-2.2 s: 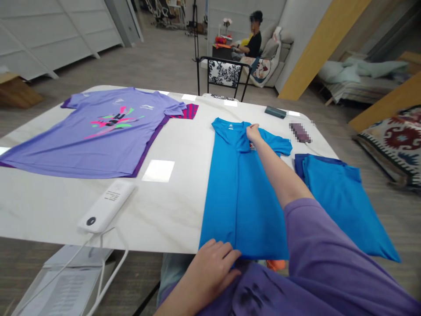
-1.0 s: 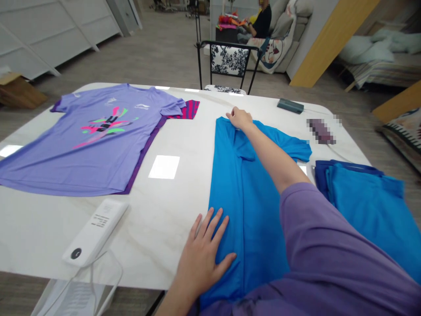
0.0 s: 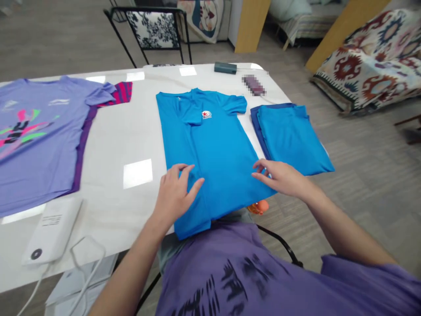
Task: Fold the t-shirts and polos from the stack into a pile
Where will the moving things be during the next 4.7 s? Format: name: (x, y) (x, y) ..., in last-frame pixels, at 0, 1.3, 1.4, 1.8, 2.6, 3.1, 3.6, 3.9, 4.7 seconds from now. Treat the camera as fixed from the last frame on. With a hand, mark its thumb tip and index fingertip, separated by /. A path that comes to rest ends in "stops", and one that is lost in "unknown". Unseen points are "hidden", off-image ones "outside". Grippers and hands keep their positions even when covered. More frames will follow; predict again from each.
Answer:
bright blue t-shirt: (212, 158) (211, 156) (207, 159) (198, 162) (194, 154) (191, 153) (192, 164) (194, 168) (197, 214)
left hand: (202, 180)/(196, 166) (184, 86)/(184, 94) (184, 93)/(181, 98) (174, 103)/(163, 97) (208, 192)/(208, 197) (203, 195)/(202, 188) (195, 234)/(191, 208) (182, 233)/(195, 217) (168, 278)/(180, 268)
right hand: (252, 177)/(251, 172) (245, 205)/(236, 205) (237, 209)/(231, 212) (228, 171)/(223, 167) (195, 88)/(194, 87) (190, 99)/(191, 88) (235, 217)/(221, 201) (239, 209)/(224, 203) (267, 231)/(249, 228)

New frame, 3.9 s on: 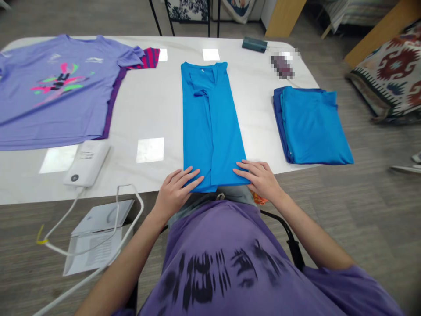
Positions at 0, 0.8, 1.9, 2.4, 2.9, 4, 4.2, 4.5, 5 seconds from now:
bright blue t-shirt: (212, 127) (219, 159) (213, 122) (212, 117) (274, 96) (312, 136) (315, 129) (323, 113) (323, 113)
lavender printed t-shirt: (56, 90) (56, 90) (56, 90) (56, 90) (56, 90) (56, 90) (56, 90) (56, 90) (40, 87)
left hand: (191, 189)/(205, 177) (183, 199)/(192, 197) (200, 92)/(193, 84) (193, 82)/(188, 80) unknown
right hand: (246, 180)/(233, 171) (274, 188)/(258, 179) (218, 95)/(225, 84) (226, 86)/(227, 80) outside (321, 109)/(323, 98) unknown

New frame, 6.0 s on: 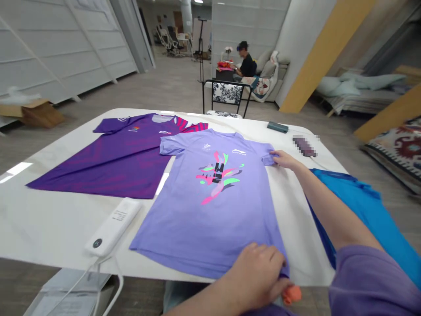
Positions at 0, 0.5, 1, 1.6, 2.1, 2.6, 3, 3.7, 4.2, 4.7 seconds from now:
lavender printed t-shirt: (214, 197) (234, 206) (242, 208) (241, 207) (222, 199) (215, 204) (220, 201) (252, 203) (259, 207) (261, 210)
left hand: (288, 279)/(283, 265) (213, 215)/(212, 195) (208, 226)/(208, 203) (180, 245)/(172, 229) (169, 255)/(167, 255) (169, 259)/(167, 265) (175, 258)/(172, 252) (228, 278)/(234, 278) (231, 242)/(234, 224) (230, 259)/(236, 226)
right hand: (273, 160)/(269, 154) (274, 154)/(276, 150) (273, 171)/(279, 160) (235, 205)/(233, 185) (173, 153)/(180, 152) (170, 146)/(178, 147) (174, 144)/(180, 142) (245, 128)/(244, 132) (247, 147)/(250, 147) (267, 163)/(266, 159)

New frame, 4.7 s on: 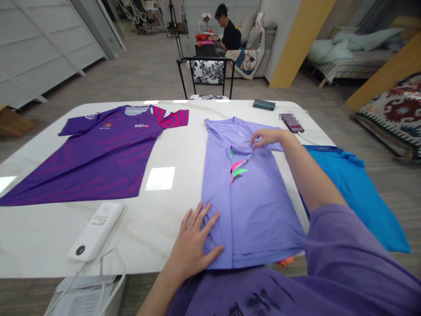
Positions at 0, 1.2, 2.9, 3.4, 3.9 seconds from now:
lavender printed t-shirt: (247, 193) (234, 183) (232, 196) (231, 191) (215, 198)
left hand: (217, 244)/(220, 213) (213, 239)/(221, 216) (310, 261)/(308, 254) (285, 263)/(298, 265) (222, 278)/(229, 268)
right hand: (251, 146)/(251, 142) (205, 117)/(208, 117) (273, 133)/(282, 130) (273, 116)/(274, 111) (199, 118)/(204, 112)

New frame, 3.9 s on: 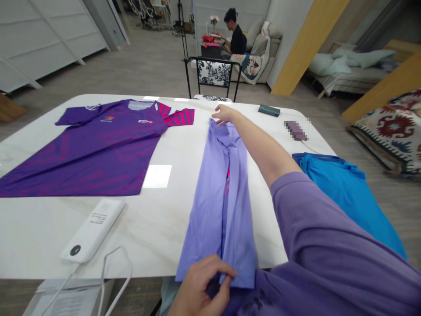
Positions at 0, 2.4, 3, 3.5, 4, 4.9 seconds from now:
lavender printed t-shirt: (222, 200) (224, 196) (224, 199) (231, 203) (231, 208) (227, 213)
left hand: (231, 285)/(239, 275) (220, 129)/(216, 130) (228, 147)/(227, 138) (237, 169)/(229, 172) (237, 187)/(225, 181) (185, 277)/(203, 266)
right hand: (207, 118)/(213, 112) (225, 141)/(224, 141) (242, 206)/(239, 187) (252, 190)/(253, 190) (246, 209)/(251, 199) (256, 269)/(236, 261)

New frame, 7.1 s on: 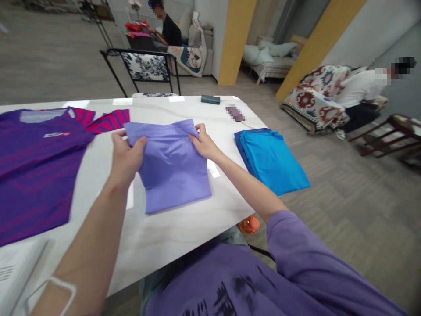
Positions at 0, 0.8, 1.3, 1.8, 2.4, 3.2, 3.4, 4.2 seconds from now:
lavender printed t-shirt: (172, 165) (285, 158) (280, 161) (264, 151) stops
dark purple jersey with pink stripes: (36, 171) (36, 171) (36, 171) (36, 171) outside (160, 162) (158, 168) (158, 168)
left hand: (148, 139)/(135, 133) (261, 134)/(253, 125) (289, 187)/(278, 158) (121, 187)/(103, 182) (111, 206)/(92, 201) (255, 209)/(239, 184) (208, 196)/(203, 178) (122, 203)/(111, 187)
right hand: (191, 135)/(194, 131) (292, 129)/(297, 125) (272, 146)/(270, 140) unknown

